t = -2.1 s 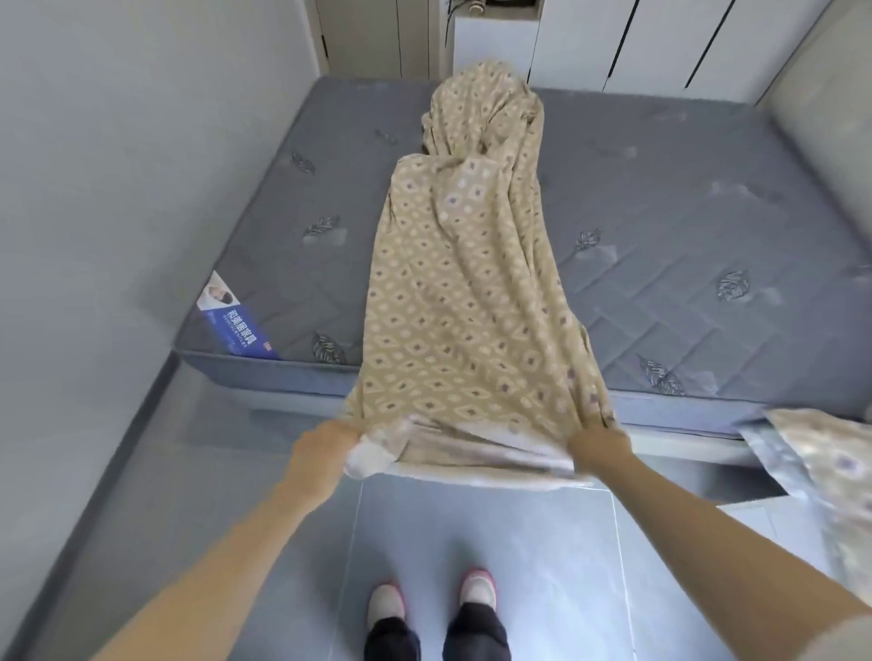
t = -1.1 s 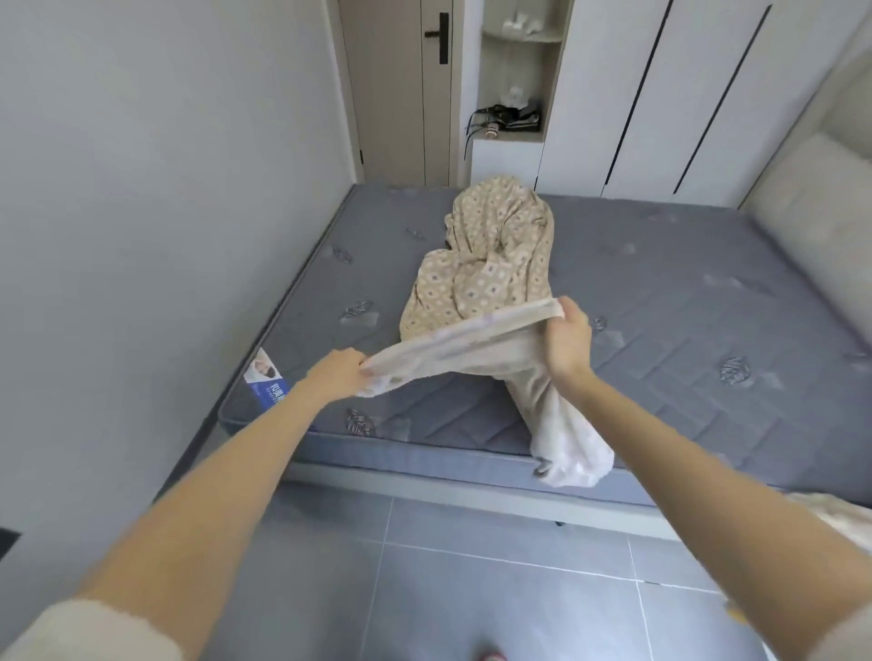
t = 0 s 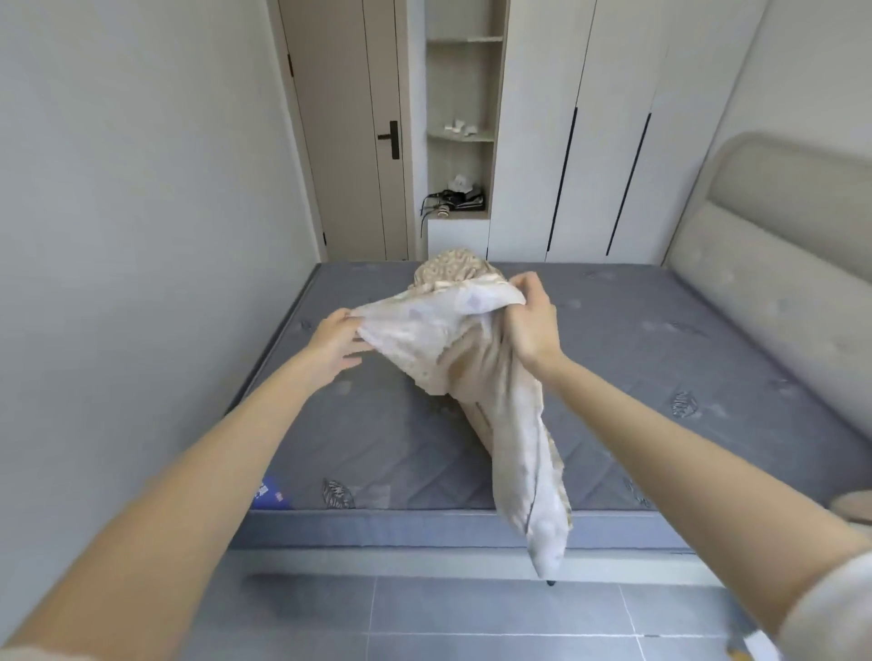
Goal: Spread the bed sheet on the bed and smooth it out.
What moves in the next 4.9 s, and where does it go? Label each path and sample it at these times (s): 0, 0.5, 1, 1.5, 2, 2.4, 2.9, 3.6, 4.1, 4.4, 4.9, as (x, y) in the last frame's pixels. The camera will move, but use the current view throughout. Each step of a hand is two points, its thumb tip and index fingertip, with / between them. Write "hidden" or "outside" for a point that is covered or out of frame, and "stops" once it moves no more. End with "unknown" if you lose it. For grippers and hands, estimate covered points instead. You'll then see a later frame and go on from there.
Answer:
beige patterned bed sheet: (480, 357) (479, 356) (459, 382) (426, 381) (399, 371) (386, 326) (359, 300) (320, 289) (317, 280) (323, 279) (325, 278)
left hand: (365, 322)/(371, 325) (314, 308)/(327, 302) (367, 272)/(388, 281) (299, 397)/(307, 362) (263, 358)/(284, 358) (293, 336)/(284, 333) (321, 306)/(319, 312) (297, 325)/(294, 335) (306, 312)/(302, 317) (288, 331)/(300, 335) (297, 314)/(302, 323)
right hand: (514, 306)/(504, 299) (559, 306)/(550, 302) (472, 362)/(477, 358) (468, 326)/(463, 329) (352, 424)/(385, 410) (383, 351)/(391, 358) (368, 338)/(368, 330) (274, 397)/(331, 388) (296, 378)/(283, 360) (268, 382)/(274, 389) (249, 402)/(251, 395)

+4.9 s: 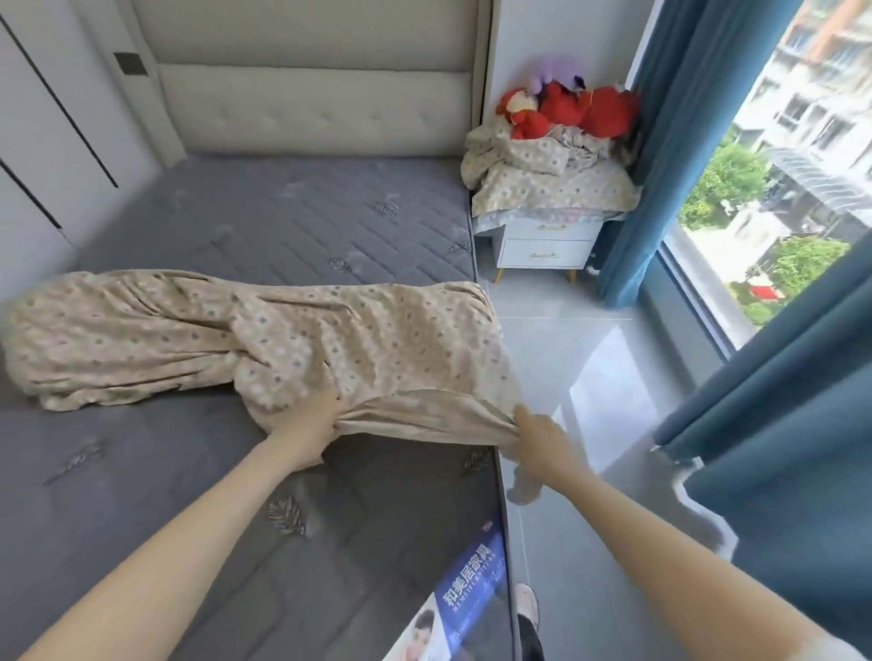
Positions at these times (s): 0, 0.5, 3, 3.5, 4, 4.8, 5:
beige patterned bed sheet: (286, 348) (314, 370) (326, 386) (345, 436) (351, 497) (345, 515) (329, 500)
left hand: (333, 420)/(347, 416) (370, 510)/(364, 485) (305, 620)/(316, 598) (317, 615)/(344, 619) outside outside outside/(322, 660)
right hand: (527, 437)/(524, 430) (473, 508)/(492, 485) (505, 502)/(490, 498) (518, 569)/(501, 564) outside outside (438, 657)/outside

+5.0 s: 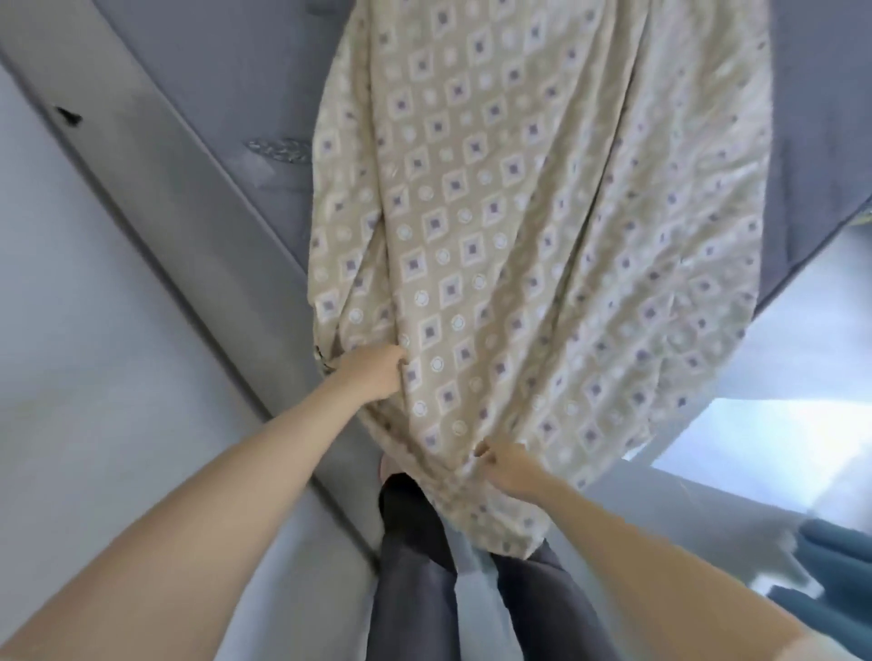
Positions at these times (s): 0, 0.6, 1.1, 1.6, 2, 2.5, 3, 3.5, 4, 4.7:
beige patterned bed sheet: (525, 245) (458, 152) (458, 152) (458, 152) (458, 152) (458, 152) outside outside outside outside
left hand: (394, 364)/(407, 360) (711, 260)/(716, 251) outside outside outside outside outside outside outside outside
right hand: (489, 460)/(476, 456) (849, 390)/(807, 379) outside outside outside outside outside outside outside outside

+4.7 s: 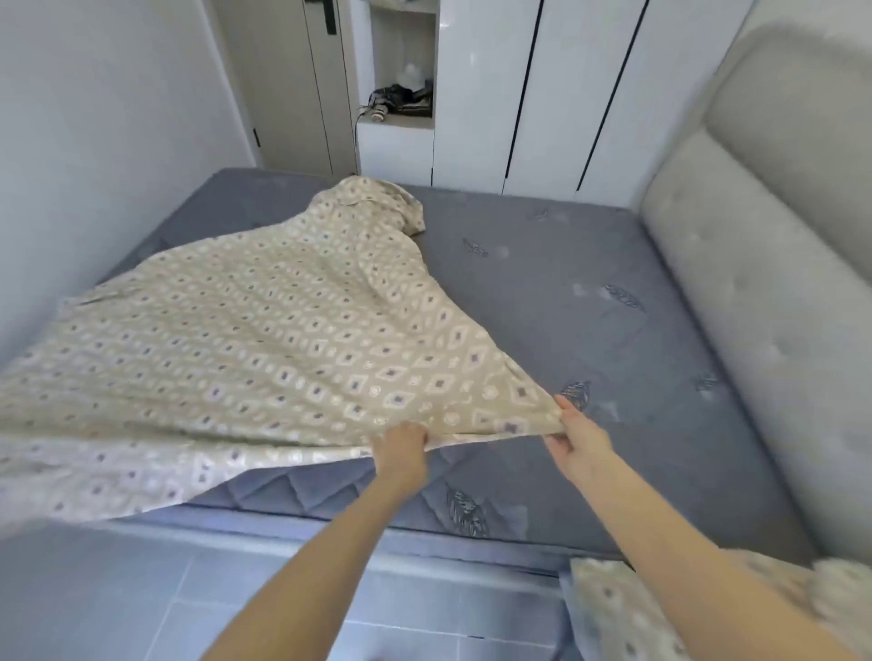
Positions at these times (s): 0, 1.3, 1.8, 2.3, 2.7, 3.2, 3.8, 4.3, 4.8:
beige patterned bed sheet: (272, 348) (319, 439) (295, 435) (279, 381) (279, 381) (293, 402) (311, 383) (362, 380) (460, 417)
left hand: (404, 448)/(419, 449) outside/(461, 643) (413, 655)/(429, 644) (377, 489)/(391, 480) (404, 419)/(409, 414) (399, 402)/(402, 398) (400, 395)/(405, 389) (461, 382)/(464, 378) (587, 400)/(595, 378)
right hand: (550, 415)/(548, 400) (583, 605)/(574, 600) (568, 625)/(561, 620) (515, 481)/(516, 481) (491, 412)/(489, 415) (453, 411)/(448, 410) (481, 373)/(482, 383) (587, 386)/(582, 387) (788, 468)/(787, 476)

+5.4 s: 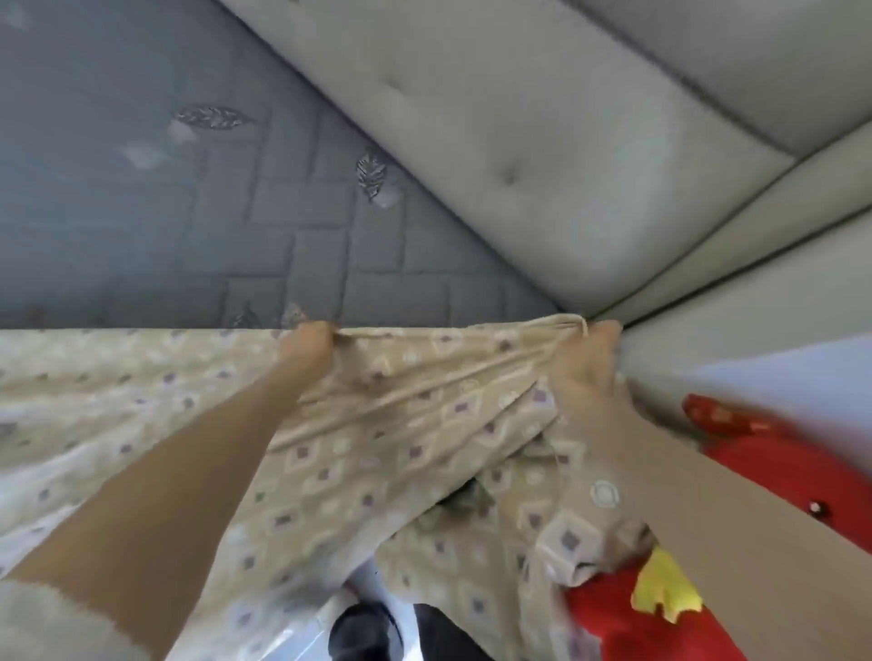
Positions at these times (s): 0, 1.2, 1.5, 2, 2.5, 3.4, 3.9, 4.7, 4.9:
beige patterned bed sheet: (313, 457) (350, 433) (354, 423) (361, 426) (275, 437) (311, 434) (316, 437) (366, 409) (374, 386)
left hand: (319, 350)/(321, 334) (410, 268)/(414, 271) (435, 252)/(442, 256) (440, 281)/(452, 270) (312, 336)/(316, 327) (398, 369)/(428, 322) (381, 361)/(412, 323) (454, 294)/(446, 284) (464, 255)/(458, 247)
right hand: (586, 334)/(597, 334) (542, 375)/(530, 369) (544, 369)/(539, 357) (540, 346)/(546, 344) (421, 410)/(414, 430) (576, 402)/(627, 384) (455, 368)/(460, 342) (566, 310)/(569, 294) (579, 276)/(578, 260)

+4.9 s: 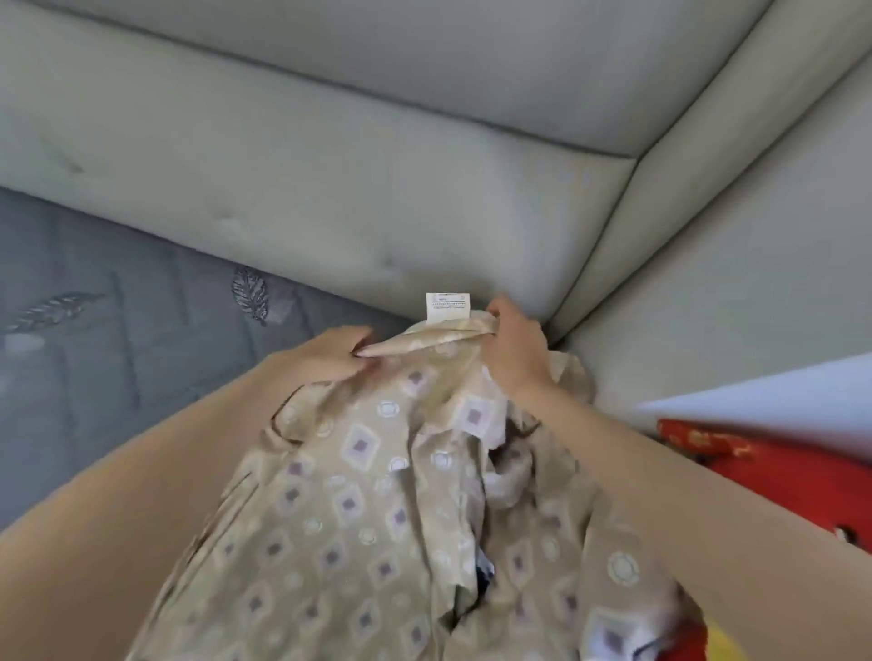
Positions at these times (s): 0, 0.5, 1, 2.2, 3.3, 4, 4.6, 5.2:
beige patterned bed sheet: (354, 497) (332, 472) (360, 472) (386, 465) (391, 469) (394, 465) (375, 471) (392, 461)
left hand: (374, 356)/(363, 356) (367, 263)/(363, 218) (329, 297)/(333, 292) (382, 339)/(375, 312) (423, 346)/(417, 339) (429, 331)/(416, 328) (411, 369)/(419, 331) (432, 340)/(425, 312)
right hand: (495, 332)/(486, 315) (510, 338)/(504, 322) (525, 351)/(529, 340) (498, 373)/(514, 379) (486, 361)/(501, 351) (491, 345)/(497, 343) (477, 386)/(477, 345) (463, 362)/(467, 348)

